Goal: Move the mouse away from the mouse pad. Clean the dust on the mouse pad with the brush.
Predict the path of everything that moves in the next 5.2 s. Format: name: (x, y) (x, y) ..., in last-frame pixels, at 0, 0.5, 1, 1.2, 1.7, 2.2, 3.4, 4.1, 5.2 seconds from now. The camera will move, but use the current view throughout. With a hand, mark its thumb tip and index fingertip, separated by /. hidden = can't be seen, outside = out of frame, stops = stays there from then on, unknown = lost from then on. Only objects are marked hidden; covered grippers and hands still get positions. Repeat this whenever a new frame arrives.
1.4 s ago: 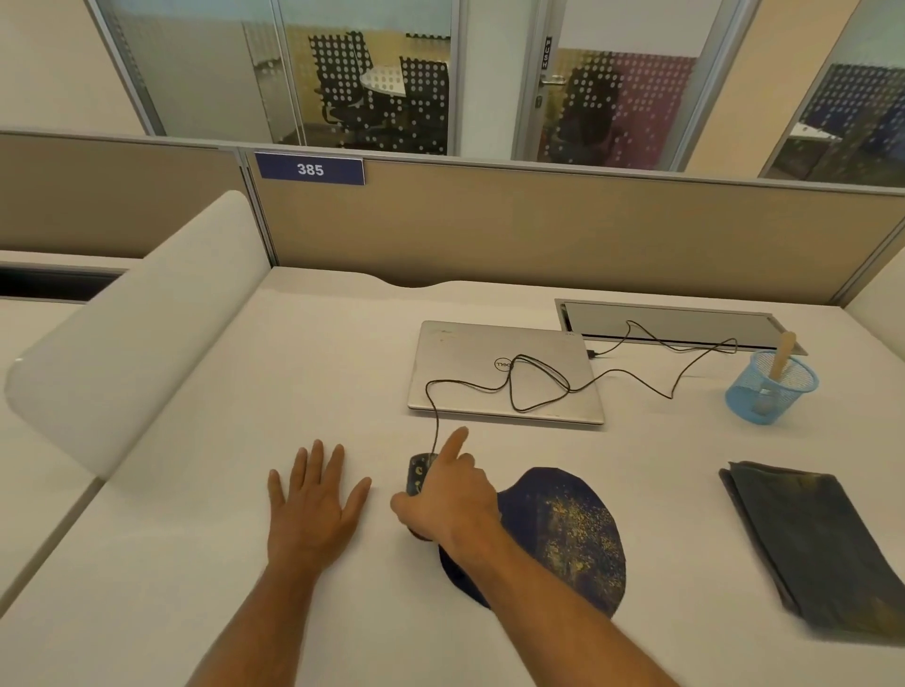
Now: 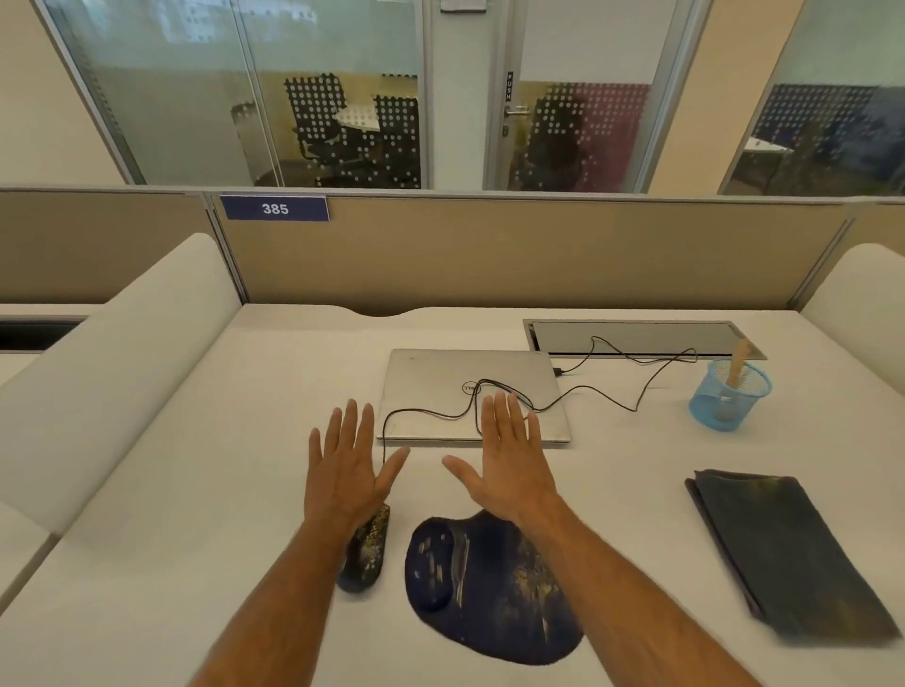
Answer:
small wooden-handled brush: (733, 378) (733, 378) (733, 378) (733, 378) (728, 374) (772, 342) (554, 458) (546, 485) (428, 467)
left hand: (400, 449)/(364, 402) (569, 431)/(531, 377) (668, 447)/(623, 397) (668, 457)/(625, 410) (665, 457)/(623, 411) (660, 460)/(621, 415) (475, 489)/(469, 458) (488, 508)/(479, 471) (340, 512)/(338, 478)
right hand: (448, 456)/(490, 394) (598, 429)/(644, 382) (715, 396)/(761, 372) (737, 374)/(771, 362) (726, 345)/(731, 358) (811, 312)/(808, 331) (556, 452)/(548, 452) (549, 480)/(541, 477) (429, 465)/(419, 463)

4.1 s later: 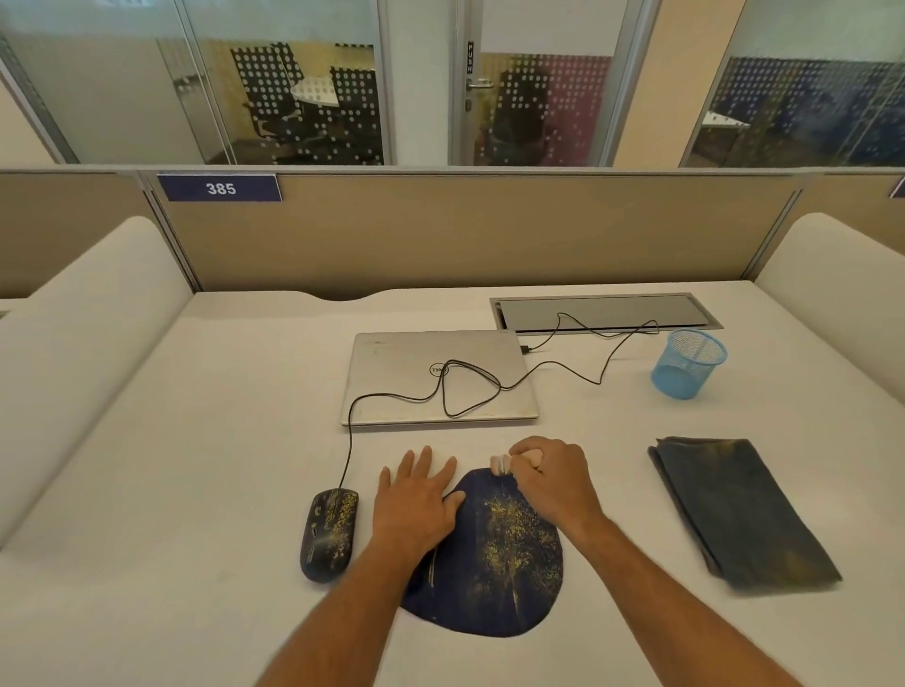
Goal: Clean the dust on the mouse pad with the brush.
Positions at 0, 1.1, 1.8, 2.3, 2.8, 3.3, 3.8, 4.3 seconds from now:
small wooden-handled brush: (515, 462) (393, 451) (377, 471) (377, 479) (381, 480) (379, 510) (383, 511) (382, 531)
left hand: (458, 488)/(449, 452) (304, 503)/(302, 468) (328, 586)/(315, 487) stops
right hand: (516, 457)/(508, 454) (395, 449)/(385, 447) (376, 460)/(369, 464) (376, 468)/(364, 476) (381, 472)/(369, 481) (377, 494)/(365, 511) (380, 500)/(367, 513) (379, 513)/(367, 534)

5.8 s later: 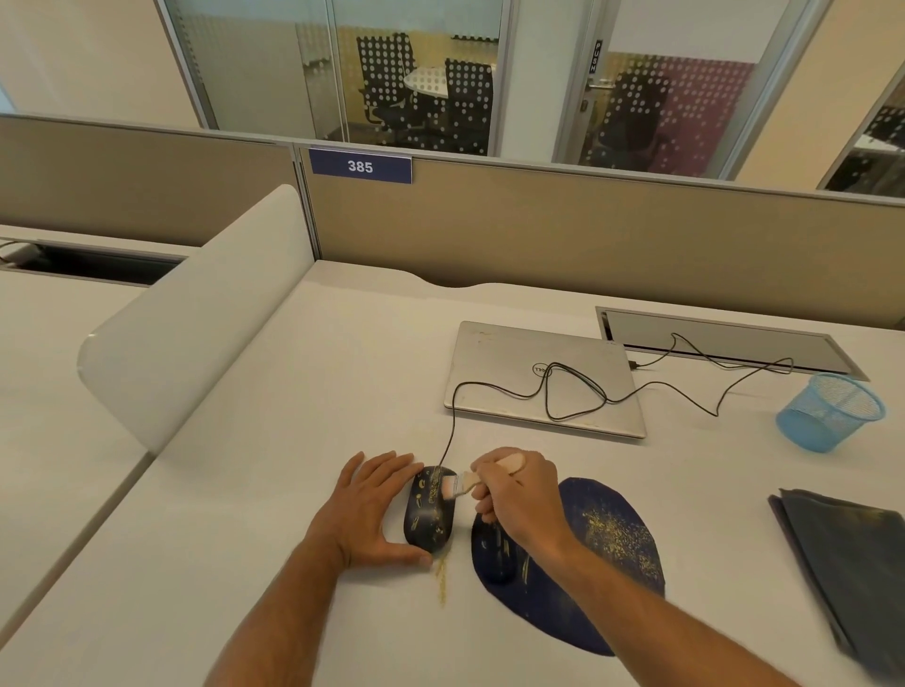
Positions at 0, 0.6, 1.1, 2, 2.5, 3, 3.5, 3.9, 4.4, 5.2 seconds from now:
small wooden-handled brush: (481, 476) (478, 514) (481, 495) (467, 448) (467, 488) (470, 501) (468, 553) (486, 463) (463, 470) (464, 533)
right hand: (484, 466)/(470, 475) (482, 504)/(463, 513) (484, 482)/(470, 495) (471, 437)/(459, 444) (468, 467)/(456, 482) (472, 492)/(452, 500) (463, 564)/(446, 551) (479, 462)/(473, 458) (454, 471)/(448, 472) (450, 535)/(446, 536)

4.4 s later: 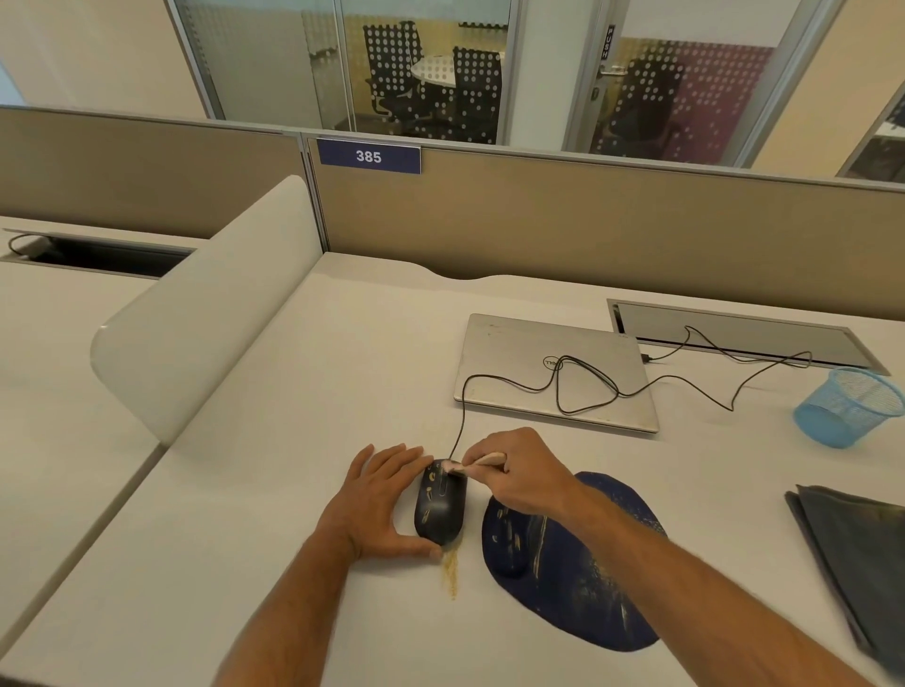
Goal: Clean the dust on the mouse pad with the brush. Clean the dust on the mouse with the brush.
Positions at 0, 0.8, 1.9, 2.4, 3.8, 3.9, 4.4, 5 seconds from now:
small wooden-handled brush: (474, 463) (475, 527) (562, 474) (655, 467) (646, 490) (647, 477) (635, 490) (620, 488)
left hand: (440, 550)/(431, 455) (441, 548)/(430, 453) (442, 519)/(422, 439) (553, 475)/(540, 426) (568, 486)/(555, 445) stops
right hand: (465, 465)/(459, 465) (461, 529)/(457, 530) (559, 470)/(547, 467) (653, 461)/(645, 455) (643, 481)/(631, 489) (642, 474)/(634, 475) (624, 489)/(619, 495) (608, 493)/(607, 498)

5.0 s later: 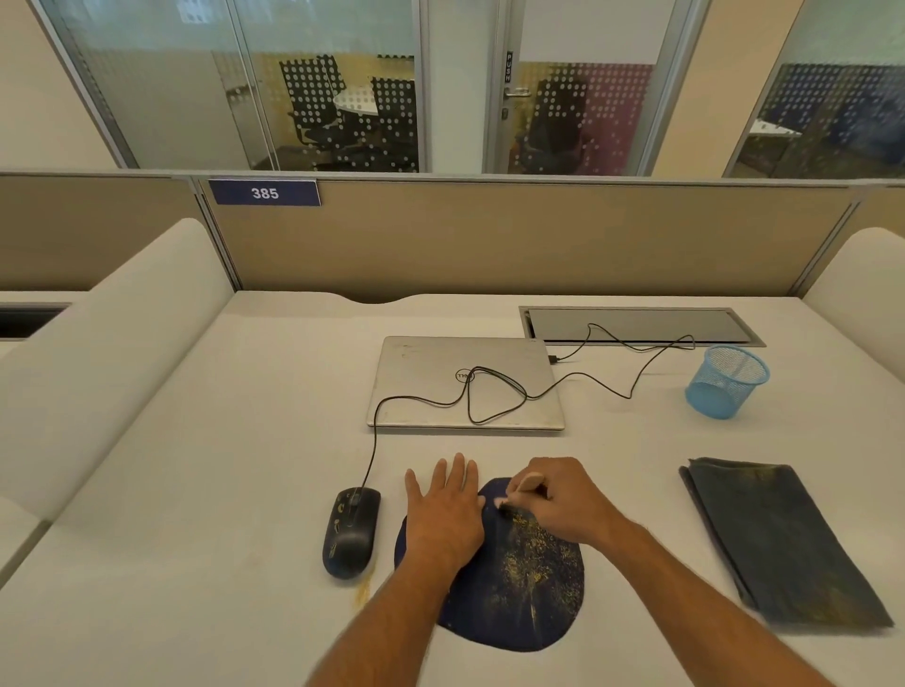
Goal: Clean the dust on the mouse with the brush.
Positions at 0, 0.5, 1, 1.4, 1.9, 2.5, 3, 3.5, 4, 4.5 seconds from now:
small wooden-handled brush: (519, 490) (513, 480) (516, 512) (530, 510) (532, 504) (529, 518) (528, 548) (519, 562) (515, 554) (540, 585)
right hand: (509, 496)/(508, 502) (509, 485)/(503, 485) (505, 518)/(502, 523) (526, 507)/(515, 519) (529, 497)/(517, 510) (529, 509)/(522, 531) (522, 527)/(528, 556) (513, 553)/(517, 579) (515, 544)/(509, 569) (536, 574)/(538, 593)

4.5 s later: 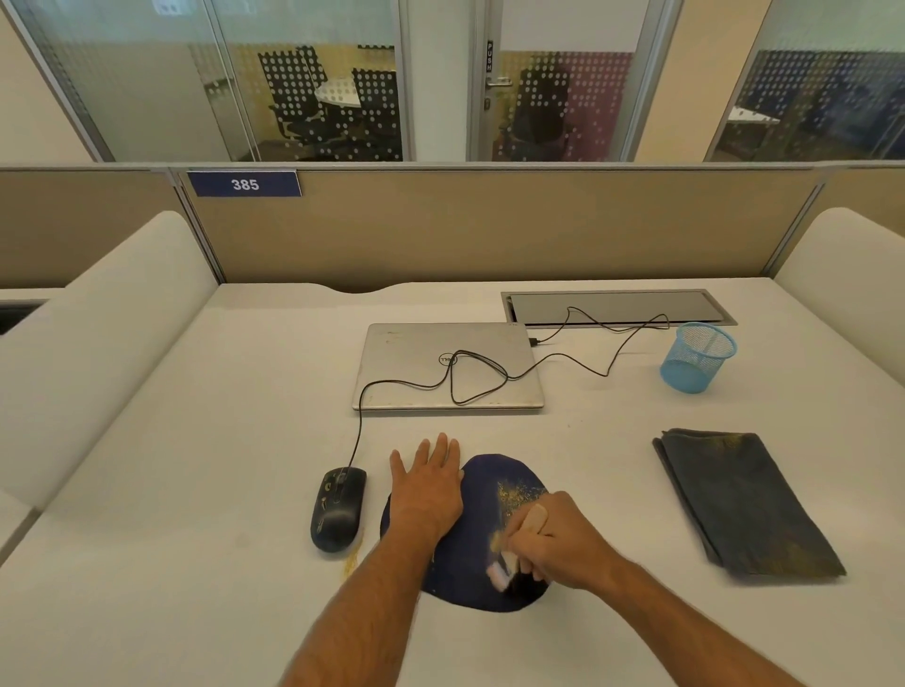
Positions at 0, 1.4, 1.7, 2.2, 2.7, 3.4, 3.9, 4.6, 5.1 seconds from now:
small wooden-handled brush: (518, 548) (532, 491) (545, 490) (553, 476) (565, 469) (572, 506) (564, 508) (543, 490) (540, 517)
right hand: (514, 538)/(515, 556) (527, 482)/(521, 500) (542, 481)/(534, 497) (548, 471)/(543, 489) (562, 459)/(552, 475) (566, 496)/(563, 515) (554, 496)/(551, 512) (541, 486)/(528, 496) (537, 512)/(524, 526)

